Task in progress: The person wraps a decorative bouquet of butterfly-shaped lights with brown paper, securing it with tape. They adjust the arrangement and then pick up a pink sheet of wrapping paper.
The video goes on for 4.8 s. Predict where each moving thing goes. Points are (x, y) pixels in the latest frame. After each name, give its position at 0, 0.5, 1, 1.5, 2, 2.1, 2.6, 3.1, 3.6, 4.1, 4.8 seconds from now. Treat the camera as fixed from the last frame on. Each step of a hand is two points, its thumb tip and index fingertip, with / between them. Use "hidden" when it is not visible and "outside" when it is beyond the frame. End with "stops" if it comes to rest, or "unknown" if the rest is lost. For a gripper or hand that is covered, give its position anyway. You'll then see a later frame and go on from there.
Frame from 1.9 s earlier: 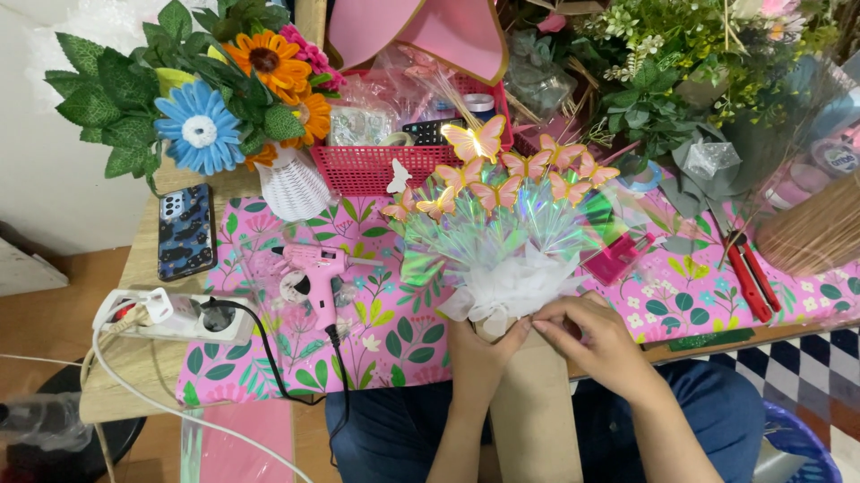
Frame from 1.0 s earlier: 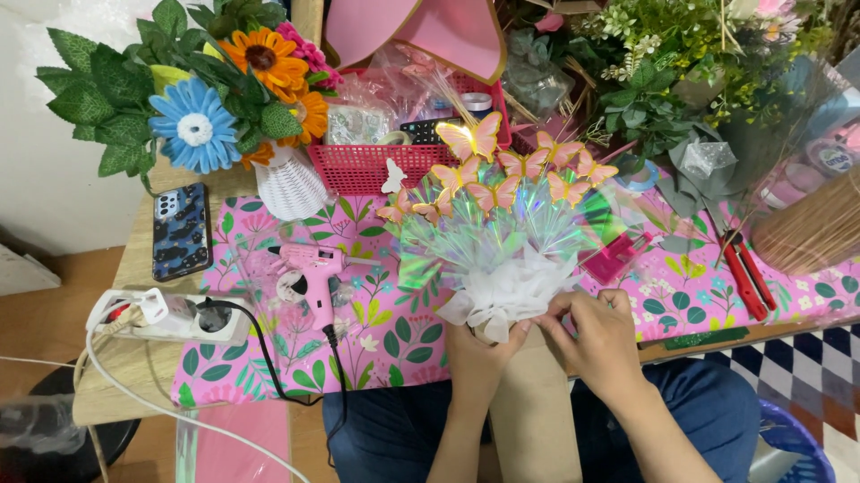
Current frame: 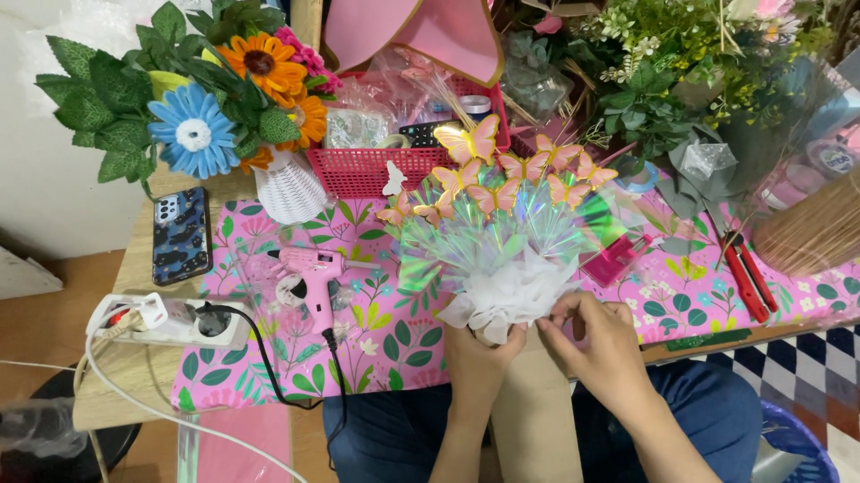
left hand: (521, 323)/(483, 294) (521, 323)/(485, 294) (516, 324)/(487, 298) (516, 323)/(491, 299) (514, 320)/(493, 297) (507, 318)/(488, 297) (506, 320)/(493, 300) (501, 316)/(497, 300) (508, 321)/(497, 302) (516, 325)/(501, 304) (522, 330)/(501, 307)
right hand: (541, 326)/(558, 323) (544, 322)/(572, 318) (539, 322)/(536, 293) (539, 321)/(544, 287) (536, 327)/(541, 302) (535, 328)/(545, 302) (530, 324)/(550, 287) (554, 317)/(555, 292) (534, 338)/(571, 292) (536, 331)/(570, 283) (543, 335)/(550, 334)

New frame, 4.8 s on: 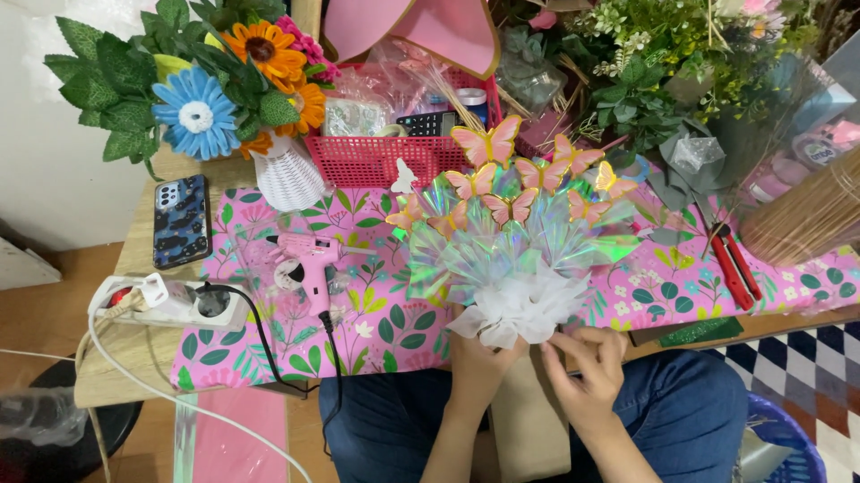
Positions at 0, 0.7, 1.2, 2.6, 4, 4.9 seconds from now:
left hand: (524, 333)/(503, 309) (526, 328)/(499, 302) (517, 328)/(493, 309) (538, 342)/(500, 308) (522, 327)/(494, 295) (512, 320)/(480, 291)
right hand: (545, 338)/(553, 337) (549, 327)/(570, 338) (548, 325)/(577, 320) (528, 328)/(521, 322) (544, 335)/(569, 283) (537, 338)/(553, 306)

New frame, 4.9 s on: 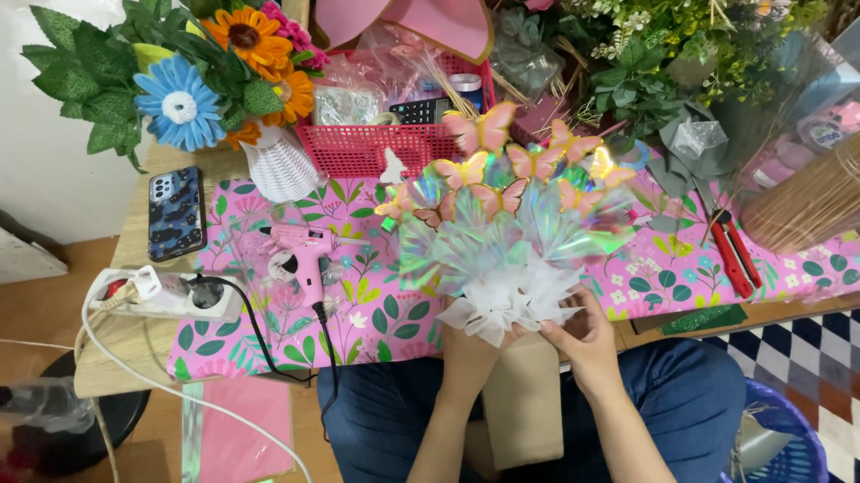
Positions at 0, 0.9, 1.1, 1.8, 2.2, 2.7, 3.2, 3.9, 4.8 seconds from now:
butterfly bouquet with cardboard base: (511, 268) (511, 270) (514, 267) (503, 242) (505, 236) (507, 235) (507, 231) (513, 237) (521, 247)
left hand: (517, 305)/(484, 276) (521, 314)/(486, 285) (523, 313)/(480, 282) (529, 285)/(477, 248) (519, 276)/(493, 249) (505, 274)/(483, 251) (496, 275)/(485, 251) (510, 295)/(492, 264) (521, 302)/(490, 260)
right hand: (543, 323)/(559, 291) (534, 323)/(559, 286) (535, 315)/(549, 287) (618, 211)/(620, 215) (632, 220)/(631, 232) (632, 242)/(635, 254) (641, 248)/(640, 254) (532, 294)/(537, 296) (542, 298)/(553, 297)

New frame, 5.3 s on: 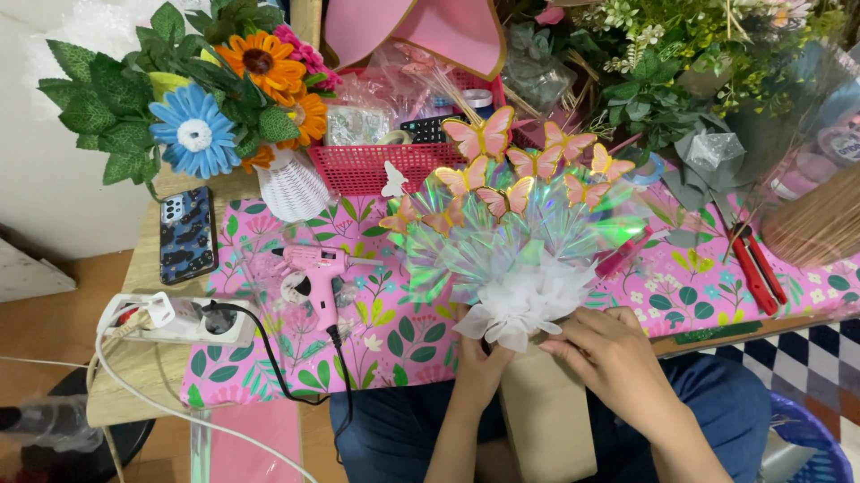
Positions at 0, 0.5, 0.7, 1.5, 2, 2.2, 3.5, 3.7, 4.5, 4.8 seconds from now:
butterfly bouquet with cardboard base: (521, 276) (527, 282) (530, 285) (513, 297) (501, 283) (502, 269) (496, 261) (498, 259) (473, 260) (473, 258)
left hand: (517, 335)/(483, 292) (530, 340)/(493, 306) (531, 340)/(495, 301) (495, 359)/(475, 322) (485, 354)/(465, 309) (439, 311)/(403, 272) (413, 158)/(410, 158) (408, 154)/(408, 148) (385, 161)/(374, 138) (379, 156)/(380, 140)
right hand: (546, 348)/(558, 347) (552, 339)/(571, 342) (556, 344)/(583, 345) (538, 360)/(546, 333) (524, 340)/(524, 326) (523, 324)/(528, 296) (519, 311)/(523, 286) (521, 311)/(524, 285) (579, 142)/(588, 122) (531, 145)/(523, 135)

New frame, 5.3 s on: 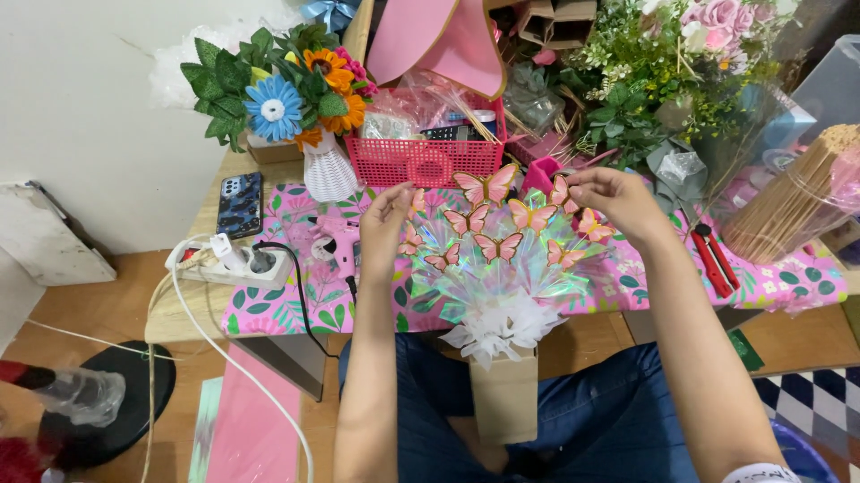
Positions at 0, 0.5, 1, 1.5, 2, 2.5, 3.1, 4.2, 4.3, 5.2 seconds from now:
butterfly bouquet with cardboard base: (500, 295) (494, 303) (484, 314) (510, 299) (512, 300) (508, 301) (509, 302) (501, 310) stops
left hand: (405, 191)/(407, 181) (375, 204)/(385, 187) (330, 246)/(357, 218) (408, 272)/(397, 255) (384, 298)/(375, 276) (508, 402)/(484, 366) (507, 401)/(480, 361) (487, 359)/(458, 330) (491, 359)/(463, 332) (494, 356)/(463, 329)
right hand: (572, 196)/(567, 178) (594, 195)/(593, 181) (509, 404)/(527, 353) (521, 396)/(527, 367) (526, 395)/(532, 364) (530, 391)/(541, 358) (523, 349)/(543, 332) (518, 363)/(560, 330) (527, 365)/(557, 352) (522, 375)/(518, 365)

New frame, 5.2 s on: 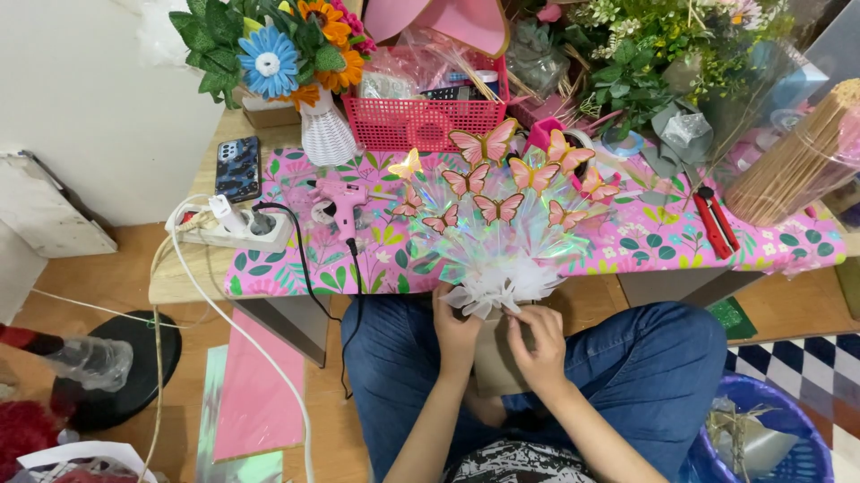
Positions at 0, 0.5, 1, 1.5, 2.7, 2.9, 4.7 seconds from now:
butterfly bouquet with cardboard base: (500, 258) (498, 257) (496, 256) (497, 256) (486, 241) (503, 236) hidden
pink tape dispenser: (566, 158) (566, 158) (566, 158) (566, 158) (594, 184) (610, 174) (670, 215)
pink gold-edged wrapping paper: (437, 20) (437, 20) (437, 20) (437, 20) (437, 20) (437, 20) outside
right hand: (515, 319)/(511, 308) (516, 322)/(512, 314) (512, 304)/(541, 280) (504, 297)/(534, 271) (591, 217)/(617, 190) (613, 219)/(641, 195) outside

